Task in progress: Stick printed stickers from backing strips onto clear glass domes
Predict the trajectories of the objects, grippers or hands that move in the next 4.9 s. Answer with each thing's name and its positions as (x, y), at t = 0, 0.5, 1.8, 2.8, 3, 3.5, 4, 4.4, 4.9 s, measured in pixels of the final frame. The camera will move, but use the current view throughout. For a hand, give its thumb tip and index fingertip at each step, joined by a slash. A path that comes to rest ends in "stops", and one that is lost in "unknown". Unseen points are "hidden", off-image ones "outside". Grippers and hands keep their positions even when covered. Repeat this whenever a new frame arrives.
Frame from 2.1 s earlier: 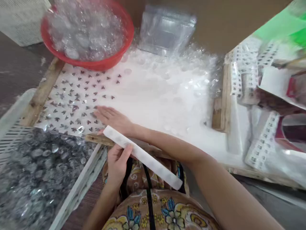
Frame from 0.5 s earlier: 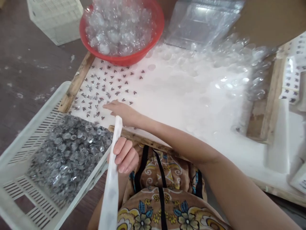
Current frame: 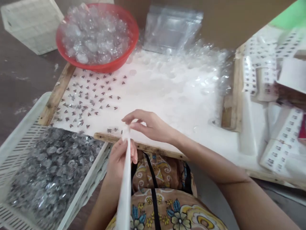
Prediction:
white strip of printed stickers: (125, 179) (163, 138) hidden (203, 155) (187, 137) (124, 138) (115, 130) (101, 123) (101, 120)
empty white backing strip: (125, 179) (154, 135) (191, 115) (247, 120) (244, 129) (244, 129) (244, 129) (244, 129) hidden
left hand: (126, 141)/(128, 150) (158, 136)/(155, 136) unknown
right hand: (128, 126)/(122, 124) (171, 134)/(172, 134) (211, 135)/(206, 133) (259, 114)/(263, 109) (230, 135)/(230, 120) (171, 135)/(168, 136) (159, 125)/(153, 123) (140, 90)/(140, 91) (136, 94)/(135, 95)

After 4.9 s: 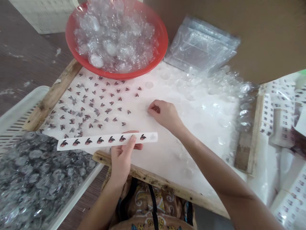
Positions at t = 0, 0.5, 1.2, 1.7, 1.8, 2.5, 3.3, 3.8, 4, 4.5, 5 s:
white strip of printed stickers: (108, 140) (105, 142) (103, 140) (105, 139) (105, 140) (120, 136) (119, 137) (127, 138) (127, 139) (128, 139) (123, 139)
small printed sticker: (143, 137) (143, 136) (142, 106) (145, 107) (146, 108) (151, 109) stops
small printed sticker: hidden hidden hidden hidden hidden hidden (141, 136) (161, 100) (156, 101) (156, 103) (155, 104)
small printed sticker: hidden hidden hidden hidden hidden hidden hidden (152, 138) (153, 138) (152, 138) (158, 122)
left hand: (134, 137)/(135, 134) (135, 137)/(136, 134) (130, 136)/(131, 131) (133, 136)/(130, 127) (134, 137)/(131, 126) (126, 135)/(132, 132) (135, 137)/(135, 136) (134, 138)/(136, 138) (134, 138)/(136, 136) (135, 138)/(136, 135) (134, 138)/(134, 132)
right hand: (152, 111)/(150, 112) (150, 125)/(148, 125) (144, 105)/(146, 105) (146, 110)/(143, 103) (143, 118)/(139, 113) (142, 135)/(137, 136) (143, 135)/(141, 136) (163, 103)/(165, 104) (158, 100)/(160, 100) (156, 102)/(155, 101) (150, 136)/(148, 138)

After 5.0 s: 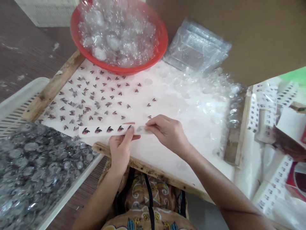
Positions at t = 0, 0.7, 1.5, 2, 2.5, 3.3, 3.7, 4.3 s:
white strip of printed stickers: (123, 130) (126, 129) (129, 129) (131, 131) (133, 132) (136, 130) stops
small printed sticker: (156, 116) (161, 101) stops
small printed sticker: hidden hidden hidden (140, 130) (172, 104) (181, 108) (174, 104) (171, 105)
right hand: (148, 127)/(147, 129) (162, 100)/(163, 101) (153, 110)/(152, 103) (144, 130)/(137, 129) (169, 108)/(169, 110) (182, 107)/(184, 108) (175, 103)/(178, 104) (173, 103)/(173, 104)

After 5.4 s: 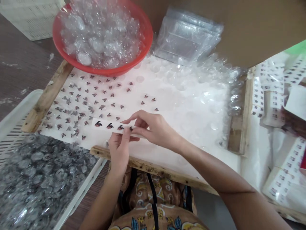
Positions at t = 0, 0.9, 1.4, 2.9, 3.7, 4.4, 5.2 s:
white strip of printed stickers: (131, 130) (139, 133) (139, 133) (142, 136) stops
small printed sticker: (131, 128) (173, 105) (168, 108) (160, 115) stops
left hand: (127, 128)/(129, 124) (126, 128)/(130, 126) (127, 128)/(130, 126) (124, 127)/(131, 133) (124, 127)/(129, 133) (126, 126)/(131, 137) (127, 127)/(133, 132)
right hand: (136, 126)/(133, 121) (174, 105)/(176, 106) (170, 108)/(170, 108) (174, 101)/(178, 102) (166, 113)/(168, 113) (162, 111)/(163, 111) (152, 118)/(155, 118)

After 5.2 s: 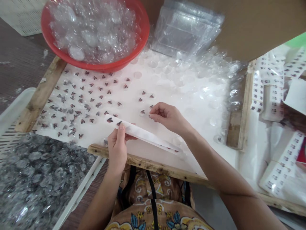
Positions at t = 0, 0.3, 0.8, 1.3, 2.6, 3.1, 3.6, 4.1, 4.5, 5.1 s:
white strip of printed stickers: (142, 134) (142, 135) (142, 141) (141, 146) (142, 145) (142, 144) (142, 145) (142, 144) stops
left hand: (123, 125)/(130, 130) (124, 125)/(129, 128) (122, 126)/(126, 132) (121, 126)/(126, 130) (120, 126)/(123, 138) (120, 126)/(124, 135) (120, 126)/(123, 139) (121, 126)/(124, 136) stops
right hand: (149, 116)/(152, 115) (146, 117)/(149, 117) (145, 119)/(148, 120) (148, 117)/(150, 118) (173, 90)/(176, 92) (162, 86)/(163, 85) (161, 87)/(162, 86) (162, 88)/(159, 88) stops

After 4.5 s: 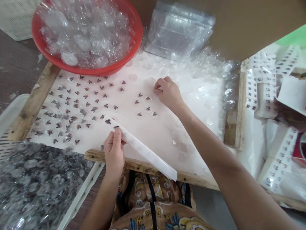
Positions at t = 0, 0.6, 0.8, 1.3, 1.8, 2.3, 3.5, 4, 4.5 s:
right hand: (158, 90)/(155, 90) (159, 92)/(156, 92) (159, 92)/(156, 92) (160, 92)/(157, 92) (160, 92)/(158, 93) (160, 92)/(158, 92) (160, 91)/(159, 92) (152, 128)/(152, 130) (153, 130)/(150, 134)

